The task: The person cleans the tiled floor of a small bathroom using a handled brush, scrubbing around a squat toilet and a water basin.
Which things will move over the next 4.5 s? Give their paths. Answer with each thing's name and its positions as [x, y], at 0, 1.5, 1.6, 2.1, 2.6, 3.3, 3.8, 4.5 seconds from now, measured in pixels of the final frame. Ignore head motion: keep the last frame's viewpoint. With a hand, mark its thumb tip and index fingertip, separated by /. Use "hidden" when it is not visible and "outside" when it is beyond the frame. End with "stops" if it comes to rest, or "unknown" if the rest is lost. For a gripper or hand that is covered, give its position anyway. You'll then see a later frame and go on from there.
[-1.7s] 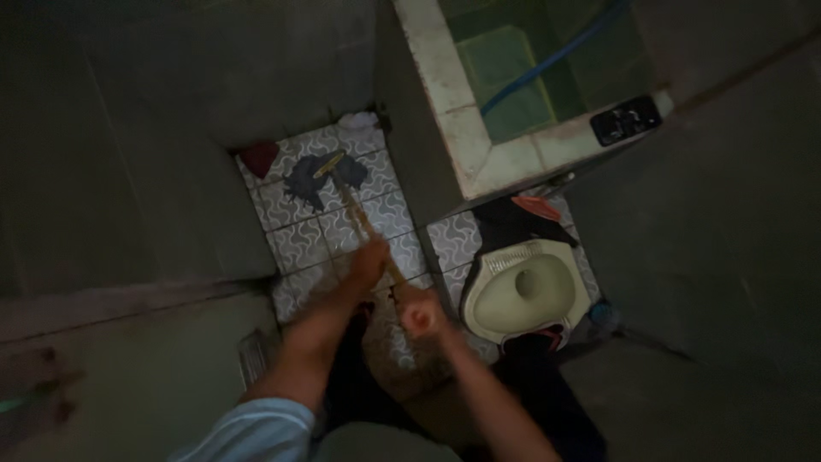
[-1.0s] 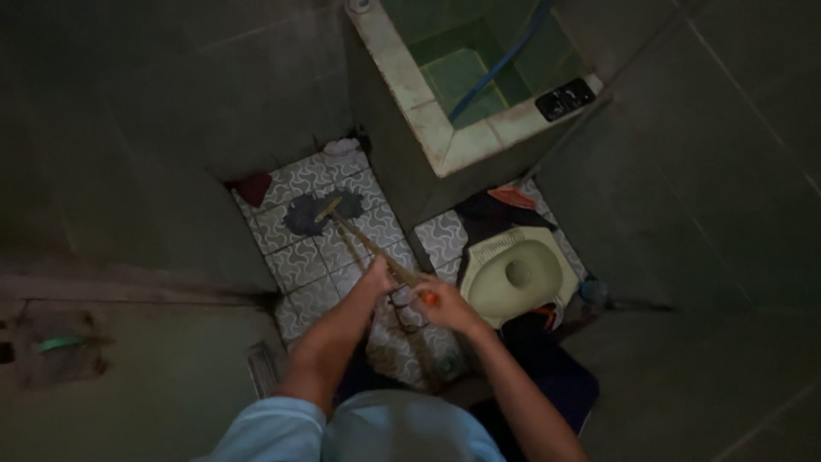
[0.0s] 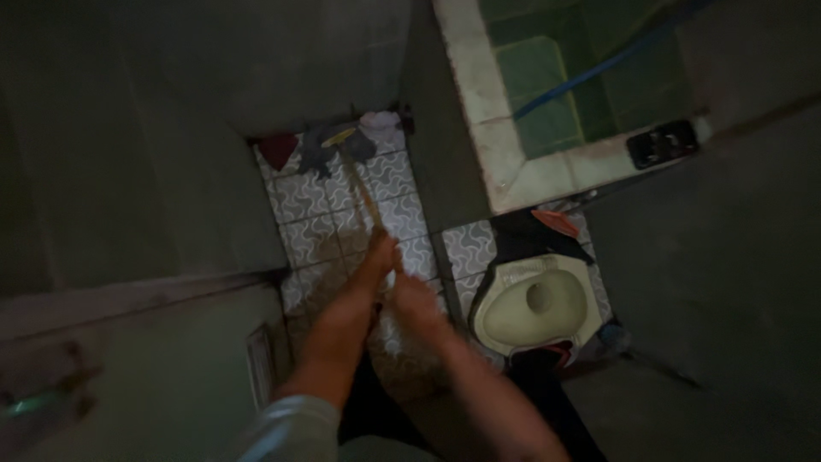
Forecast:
long-handled mop with gray cloth head: [366, 199] [389, 280] [388, 271] [372, 237] [389, 262] [373, 227] [370, 227] [379, 286]
left hand: [382, 223]/[388, 229] [423, 297]/[428, 301] [421, 293]/[425, 298] [388, 262]/[393, 272] [413, 277]/[418, 286] [392, 240]/[397, 242] [387, 250]/[393, 248] [404, 303]/[408, 296]
right hand: [393, 292]/[401, 255] [443, 385]/[447, 374] [442, 371]/[443, 362] [400, 328]/[398, 312] [438, 357]/[434, 348] [415, 309]/[416, 300] [405, 325]/[409, 312] [426, 377]/[424, 357]

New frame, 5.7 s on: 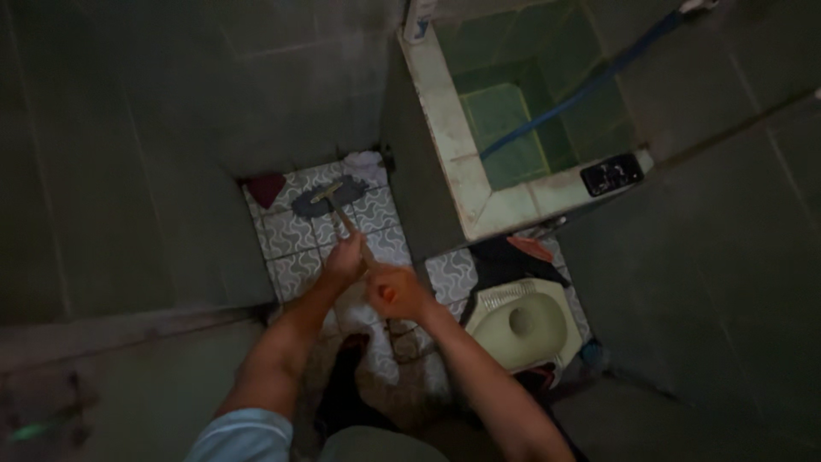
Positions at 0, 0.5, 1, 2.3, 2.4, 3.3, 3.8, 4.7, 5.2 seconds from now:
long-handled mop with gray cloth head: [349, 226] [361, 222] [411, 280] [391, 277] [393, 278] [367, 284] [399, 273] [352, 282] [383, 260]
left hand: [368, 251]/[364, 239] [390, 246]/[390, 243] [448, 300]/[445, 292] [430, 290]/[435, 283] [434, 293]/[437, 288] [411, 292]/[412, 289] [442, 295]/[432, 295] [399, 305]/[397, 300] [422, 295]/[420, 290]
right hand: [367, 288]/[375, 289] [398, 266]/[406, 272] [461, 300]/[471, 314] [484, 286]/[483, 306] [484, 289]/[484, 310] [459, 288]/[462, 305] [460, 297]/[465, 309] [449, 306]/[449, 319] [458, 293]/[455, 310]

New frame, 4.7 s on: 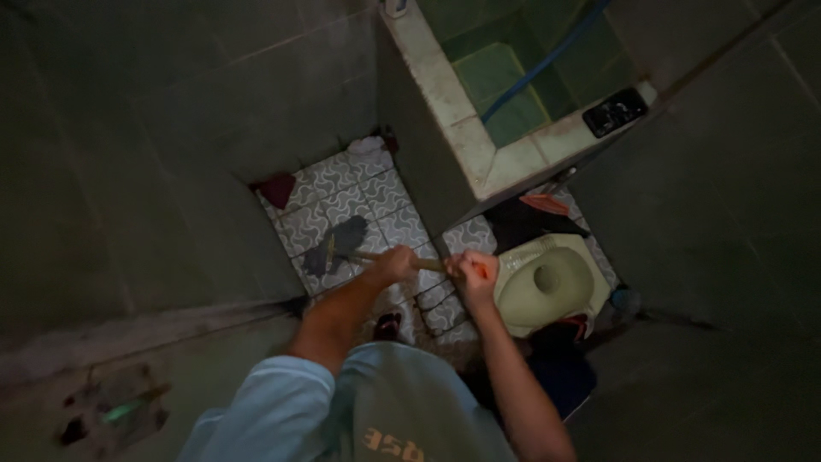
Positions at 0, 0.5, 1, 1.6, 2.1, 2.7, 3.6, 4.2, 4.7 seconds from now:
long-handled mop with gray cloth head: [368, 257] [394, 232] [370, 253] [394, 245] [382, 266] [399, 254] [395, 229] [356, 263] [389, 239]
left hand: [417, 274]/[414, 270] [438, 262]/[435, 258] [418, 266]/[414, 266] [436, 263]/[435, 260] [428, 274]/[422, 272] [447, 269]/[442, 266] [433, 253]/[433, 248] [404, 271]/[400, 268] [433, 256]/[429, 255]
right hand: [464, 264]/[466, 277] [471, 250]/[470, 267] [462, 249]/[465, 275] [481, 247]/[480, 273] [482, 254]/[480, 277] [502, 250]/[501, 271] [478, 250]/[478, 270] [451, 263]/[451, 278] [463, 264]/[465, 275]

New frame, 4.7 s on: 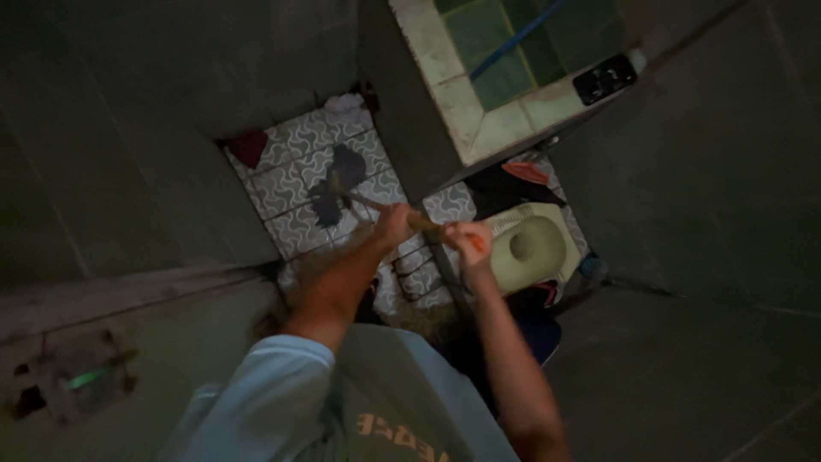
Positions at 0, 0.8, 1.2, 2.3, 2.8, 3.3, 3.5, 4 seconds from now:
long-handled mop with gray cloth head: [375, 205] [382, 189] [371, 208] [381, 191] [361, 207] [360, 201] [360, 203] [384, 239]
left hand: [418, 225]/[414, 223] [418, 213]/[411, 212] [413, 229]/[406, 225] [422, 212]/[416, 202] [404, 229]/[399, 228] [399, 228]/[398, 225] [399, 232]/[399, 224] [413, 266]/[411, 250]
right hand: [452, 232]/[453, 243] [446, 233]/[452, 245] [458, 241]/[463, 252] [457, 232]/[453, 238] [446, 257]/[445, 260] [436, 267]/[439, 269] [436, 271]/[439, 275] [455, 303]/[457, 307]

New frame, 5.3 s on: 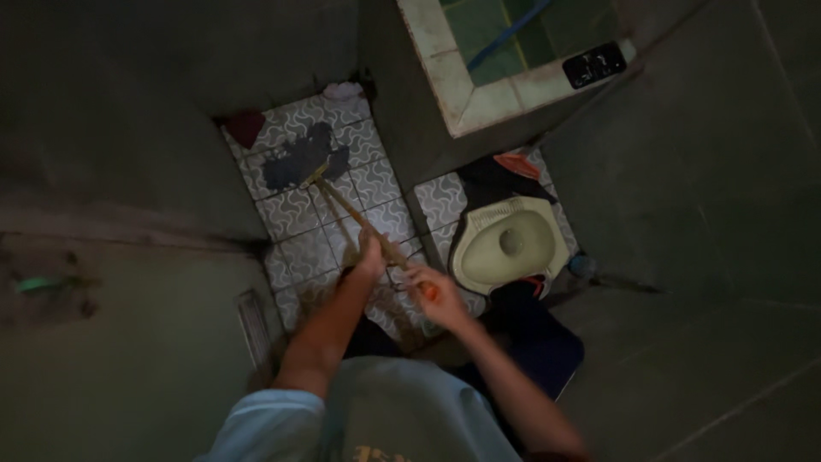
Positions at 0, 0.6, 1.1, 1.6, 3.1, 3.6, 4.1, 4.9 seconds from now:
long-handled mop with gray cloth head: [355, 216] [337, 191] [313, 143] [318, 160] [318, 142] [341, 162] [349, 151] [334, 133]
left hand: [381, 242]/[377, 216] [374, 222]/[370, 213] [349, 182]/[347, 179] [351, 193]/[353, 195] [350, 179]/[340, 169] [372, 199]/[371, 184] [384, 199]/[388, 188] [357, 173]/[358, 166]
right hand: [412, 287]/[411, 284] [390, 279]/[396, 272] [363, 234]/[368, 234] [367, 256]/[368, 252] [361, 235]/[364, 224] [398, 244]/[401, 243] [419, 231]/[422, 231] [381, 198]/[380, 192]

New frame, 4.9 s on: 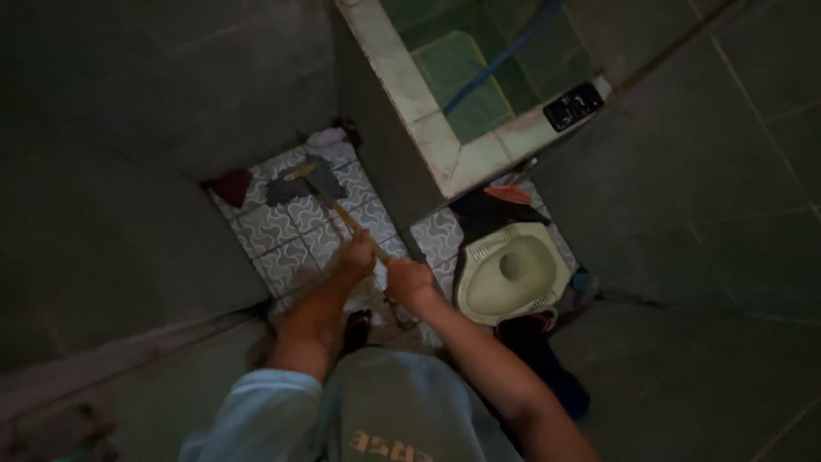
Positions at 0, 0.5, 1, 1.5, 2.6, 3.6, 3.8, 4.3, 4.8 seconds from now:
long-handled mop with gray cloth head: [343, 214] [378, 230] [376, 233] [379, 239] [366, 235] [356, 244] [339, 229] [338, 243] [337, 254]
left hand: [368, 247]/[368, 238] [401, 264]/[405, 252] [407, 269]/[408, 251] [418, 280]/[418, 264] [414, 271]/[411, 263] [404, 281]/[403, 280] [390, 267]/[384, 268] [388, 276]/[380, 275] [386, 283]/[381, 282]
right hand: [396, 277]/[393, 269] [437, 293]/[437, 290] [432, 300]/[436, 299] [454, 310]/[455, 309] [453, 299]/[452, 294] [432, 312]/[422, 294] [413, 301]/[401, 279] [398, 317]/[382, 282] [400, 319]/[384, 292]

